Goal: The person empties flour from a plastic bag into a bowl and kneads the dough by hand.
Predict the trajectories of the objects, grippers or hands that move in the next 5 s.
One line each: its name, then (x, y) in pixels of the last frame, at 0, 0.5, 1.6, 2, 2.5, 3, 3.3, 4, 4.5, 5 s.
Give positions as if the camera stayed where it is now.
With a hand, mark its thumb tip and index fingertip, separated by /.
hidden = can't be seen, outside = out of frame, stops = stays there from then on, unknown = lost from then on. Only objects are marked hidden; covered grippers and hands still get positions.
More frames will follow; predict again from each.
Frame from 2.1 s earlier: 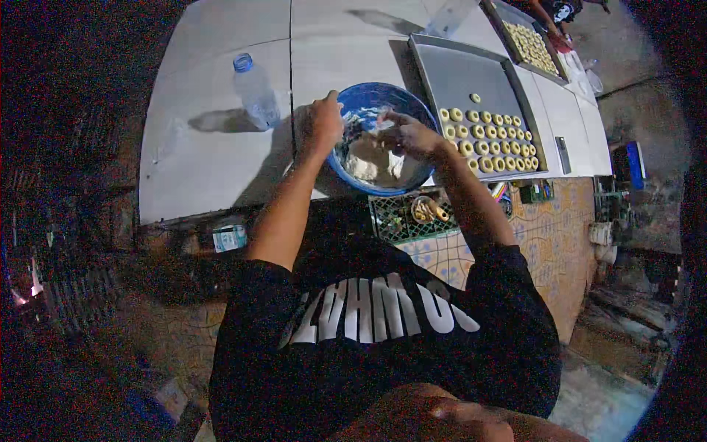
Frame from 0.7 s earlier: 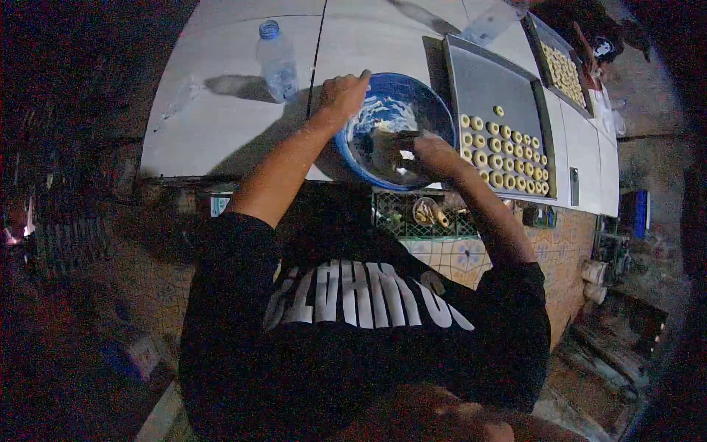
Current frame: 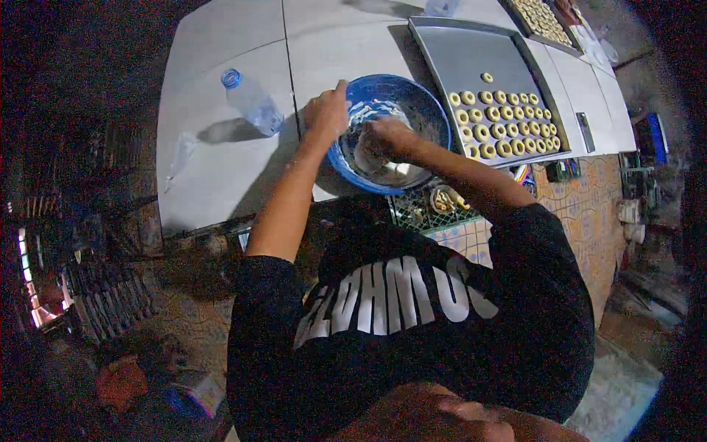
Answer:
blue plastic mixing bowl: (389, 134) (381, 131) (383, 131) (385, 128) (384, 132) (382, 132) (379, 121) (386, 123) (379, 126) (390, 123)
lump of pale dough: (372, 152) (371, 148) (369, 152) (370, 145) (382, 166) (369, 155) (361, 129) (386, 147) (358, 131) (380, 138)
left hand: (348, 102)/(342, 92) (339, 107)/(335, 85) (338, 109)/(337, 92) (338, 106)/(336, 89) (337, 107)/(334, 91) (335, 107)/(336, 90) (324, 108)/(323, 89) (338, 102)/(331, 83) (330, 108)/(323, 83) (336, 103)/(333, 86)
right hand: (378, 146)/(366, 130) (368, 138)/(366, 123) (358, 138)/(357, 128) (364, 133)/(362, 128) (397, 173)/(391, 161) (380, 150)/(372, 119) (362, 133)/(362, 118) (392, 136)/(385, 128) (360, 116)/(365, 116) (392, 127)/(385, 118)

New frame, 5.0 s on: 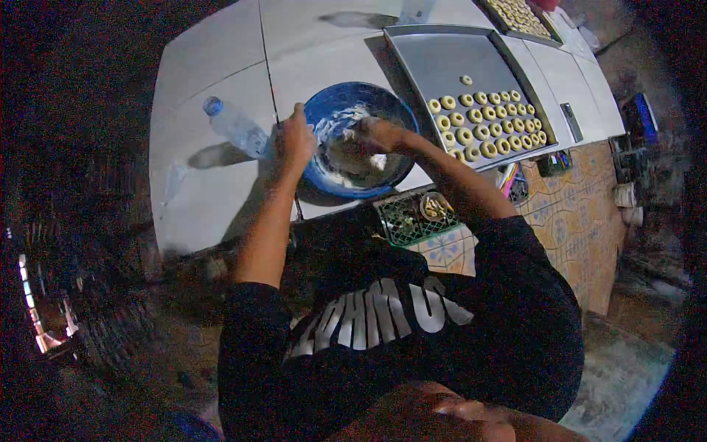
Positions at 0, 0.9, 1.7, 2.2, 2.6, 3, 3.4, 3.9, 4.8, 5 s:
blue plastic mixing bowl: (359, 139) (345, 134) (349, 140) (349, 141) (352, 141) (354, 140) (350, 142) (337, 159) (339, 154) (334, 159)
lump of pale dough: (353, 155) (329, 141) (337, 158) (328, 150) (331, 145) (342, 166) (353, 176) (351, 191) (349, 185) (346, 195)
left hand: (306, 127)/(300, 112) (300, 137)/(291, 117) (296, 135)/(292, 119) (303, 133)/(295, 114) (306, 133)/(295, 113) (300, 138)/(295, 122) (363, 155)/(359, 147) (368, 180)/(362, 170) (367, 162)/(365, 147) (361, 162)/(357, 150)
right hand: (363, 143)/(356, 134) (329, 126)/(331, 110) (349, 147)/(344, 131) (324, 145)/(332, 134) (326, 146)/(332, 136) (359, 170)/(350, 156) (393, 132)/(388, 113) (377, 145)/(377, 123) (388, 141)/(387, 125) (383, 138)/(384, 120)

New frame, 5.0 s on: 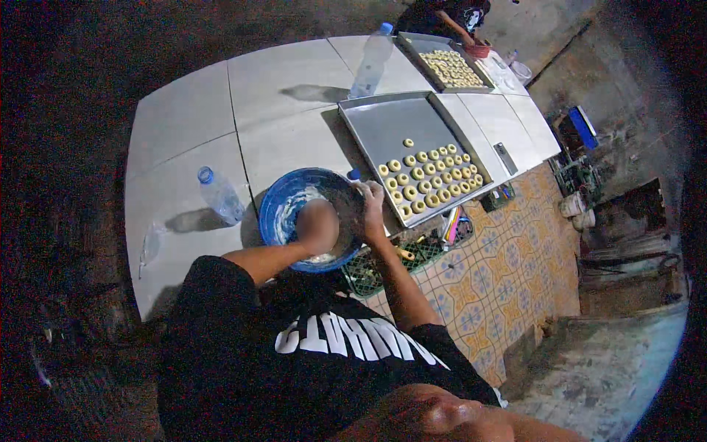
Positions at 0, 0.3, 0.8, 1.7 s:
lump of pale dough: (321, 251) (326, 247) (322, 239) (328, 236)
left hand: (335, 222)/(331, 210) (336, 206)/(338, 202) (344, 201)/(342, 194) (337, 227)/(336, 221)

